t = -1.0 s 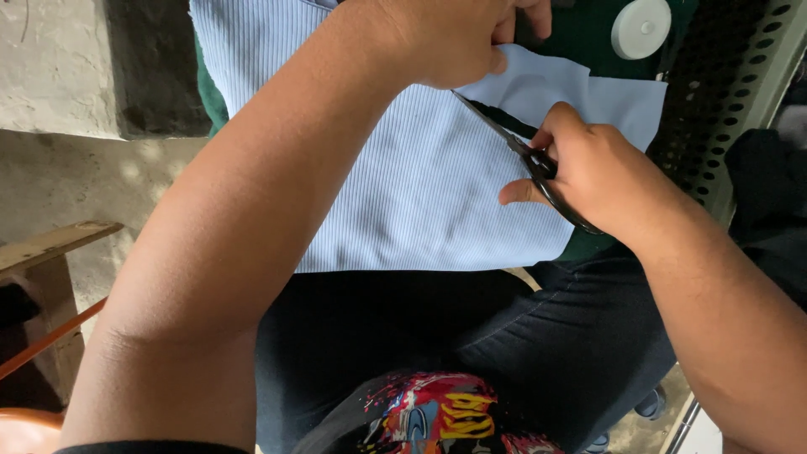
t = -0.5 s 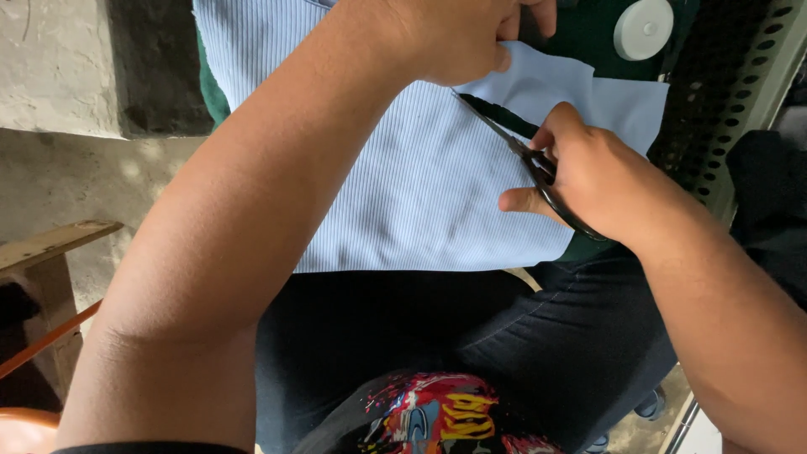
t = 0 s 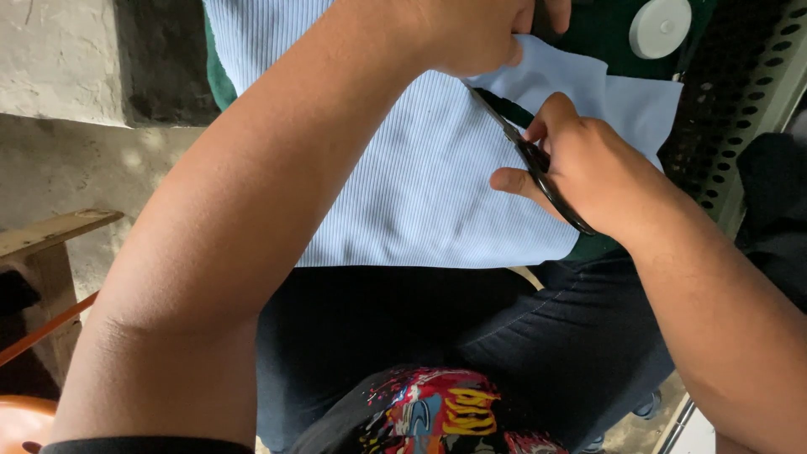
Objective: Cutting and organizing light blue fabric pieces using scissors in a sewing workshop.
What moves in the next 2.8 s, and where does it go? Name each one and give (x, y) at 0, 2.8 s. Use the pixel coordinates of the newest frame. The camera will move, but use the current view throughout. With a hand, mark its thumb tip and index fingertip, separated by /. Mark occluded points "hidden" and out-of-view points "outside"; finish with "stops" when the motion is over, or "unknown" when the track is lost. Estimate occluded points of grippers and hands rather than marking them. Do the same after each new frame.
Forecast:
black-handled scissors: (525, 150) (510, 136)
right hand: (496, 184)/(541, 140) (480, 170)/(528, 130)

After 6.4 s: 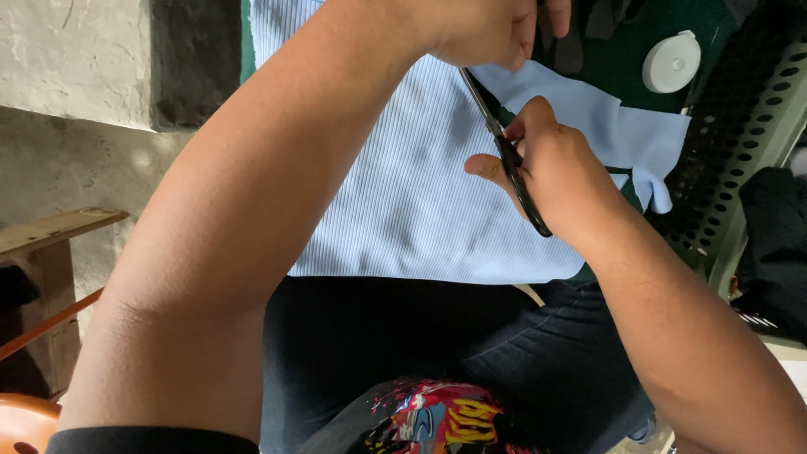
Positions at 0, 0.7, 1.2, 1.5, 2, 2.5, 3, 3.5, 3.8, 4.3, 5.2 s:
black-handled scissors: (502, 143) (496, 144) (492, 139) (530, 221) (676, 192) (719, 250) (521, 311) (502, 320) (588, 275) (607, 255) (626, 262)
light blue fabric offcut strip: (605, 126) (605, 126) (605, 126) (612, 127) (641, 152) (618, 190) (506, 273) (471, 282) (469, 258) stops
right hand: (466, 169)/(517, 141) (461, 165)/(512, 140) (455, 162)/(508, 139) (495, 267)/(534, 196) (626, 195)/(678, 172) (656, 238)/(712, 217) (496, 334)/(514, 301) (475, 330)/(501, 286) (555, 281)/(599, 269) (595, 261)/(621, 252) (600, 258)/(635, 256)

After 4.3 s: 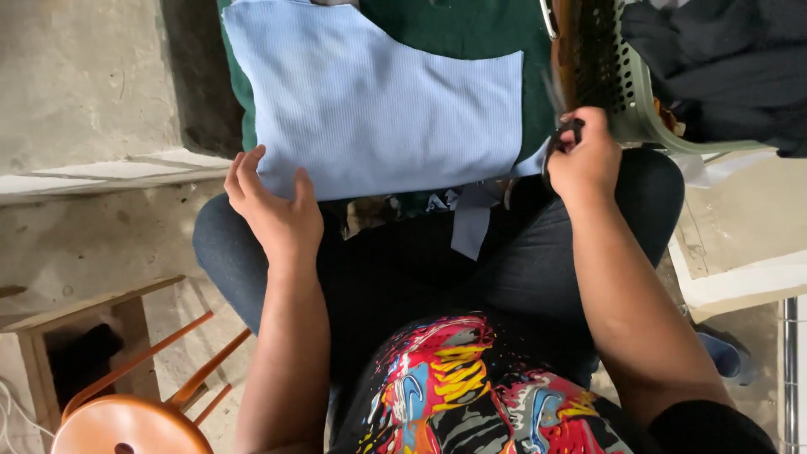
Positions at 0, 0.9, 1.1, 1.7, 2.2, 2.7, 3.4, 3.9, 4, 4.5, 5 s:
black-handled scissors: (560, 131) (573, 126) (554, 121) (522, 102) (573, 93) (553, 131) (617, 116) (564, 153) (567, 156) (592, 110) (583, 23)
light blue ribbed fabric panel: (375, 111) (375, 111) (381, 114) (381, 120) (381, 133) (390, 144) (403, 151) (364, 165) (366, 167) (391, 148) (417, 94)
left hand: (300, 175)/(262, 152) (305, 168)/(262, 141) (297, 154)/(252, 134) (275, 136)/(265, 137) (254, 149)/(257, 169) (287, 169)/(284, 150) (255, 165)/(248, 142) (206, 172)/(192, 168) (195, 172)/(194, 163) (256, 147)/(247, 145) (316, 71)/(316, 85)
right hand: (553, 142)/(568, 123) (550, 131)/(579, 118) (527, 132)/(557, 116) (499, 116)/(527, 100) (540, 111)/(569, 79) (529, 146)/(542, 121) (570, 144)/(601, 102) (534, 171)/(544, 133) (533, 172)/(539, 134) (563, 119)/(579, 86) (540, 39)/(562, 10)

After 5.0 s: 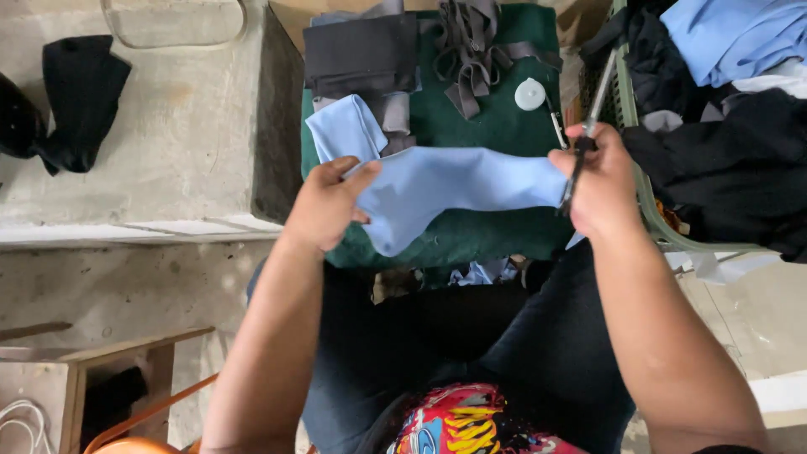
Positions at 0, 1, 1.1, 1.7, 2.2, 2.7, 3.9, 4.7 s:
black-handled scissors: (584, 141) (475, 235) (476, 245) (482, 212) (438, 137) (463, 116) (469, 161) (516, 158)
light blue ribbed fabric panel: (448, 184) (448, 282) (450, 284) (425, 261) (387, 207) (375, 167) (348, 156) (335, 148)
left hand: (372, 165)/(370, 174) (415, 275)/(437, 265) (423, 284)/(409, 256) (379, 275)/(372, 271) (301, 164)/(316, 175) (307, 154)/(283, 125) (412, 161)/(381, 117) (480, 232)/(477, 179)
right hand: (550, 151)/(567, 131) (457, 264)/(466, 221) (456, 279)/(456, 230) (472, 236)/(472, 197) (417, 167)/(421, 136) (442, 134)/(458, 115) (458, 172)/(474, 155) (517, 155)/(506, 152)

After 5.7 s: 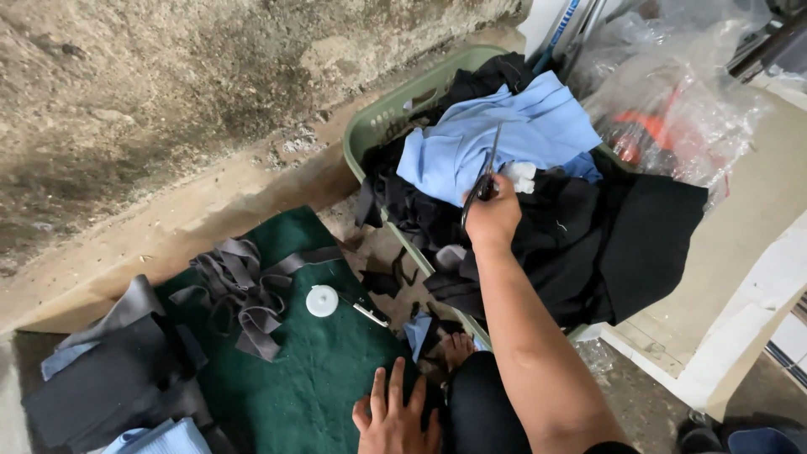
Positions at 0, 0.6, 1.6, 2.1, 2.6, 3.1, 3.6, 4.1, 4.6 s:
black-handled scissors: (484, 182) (497, 380) (549, 367) outside outside (600, 330) (678, 424) (614, 375) (566, 346)
large light blue garment: (504, 136) (499, 206) (424, 362) (506, 394) (493, 393) (490, 351) (502, 379) (510, 402) (460, 407)
left hand: (436, 416)/(422, 379) (428, 382)/(431, 367) outside outside outside (426, 349)/(417, 339) outside (490, 365)/(495, 367) outside
right hand: (470, 194)/(487, 176) (487, 420)/(472, 385) (506, 374)/(525, 353) (707, 452)/outside (648, 452)/(677, 439) (582, 326)/(603, 317) (656, 411)/(684, 415) (584, 363)/(610, 354) (544, 349)/(570, 334)

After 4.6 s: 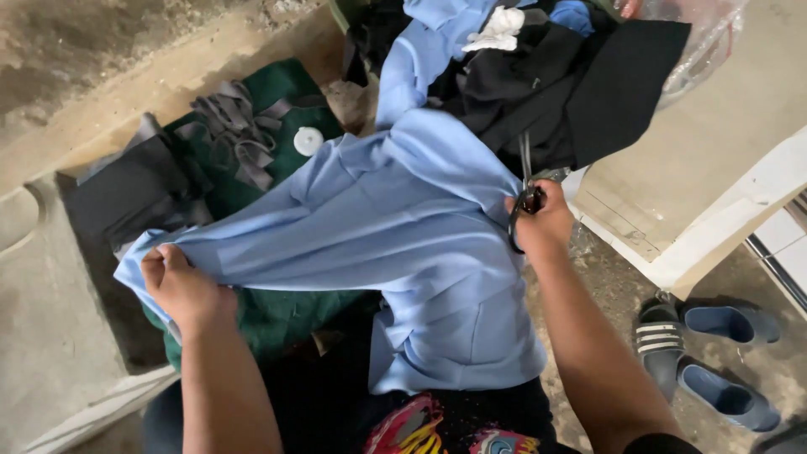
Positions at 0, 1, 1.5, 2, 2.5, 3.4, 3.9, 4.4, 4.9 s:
black-handled scissors: (527, 198) (544, 72) (458, 259) (485, 238) (456, 255) (265, 367) (166, 320) (169, 311) (169, 311)
large light blue garment: (422, 240) (316, 234) (375, 242) (349, 272) (338, 284) (329, 269) (344, 254) (352, 291) (377, 287)
left hand: (162, 250)/(169, 255) (24, 281)/outside (341, 307)/(344, 314) (189, 380)/(200, 381) (214, 403)/(191, 412) (305, 402)/(274, 329) (213, 325)/(149, 329) (311, 297)/(289, 287) (334, 279)/(332, 284)
right hand: (507, 200)/(533, 188) (527, 47)/(541, 48) (452, 266)/(459, 247) (472, 241)/(483, 221) (441, 266)/(456, 241) (299, 374)/(284, 326) (345, 241)/(335, 239) (364, 378)/(353, 371) (362, 373)/(357, 353)

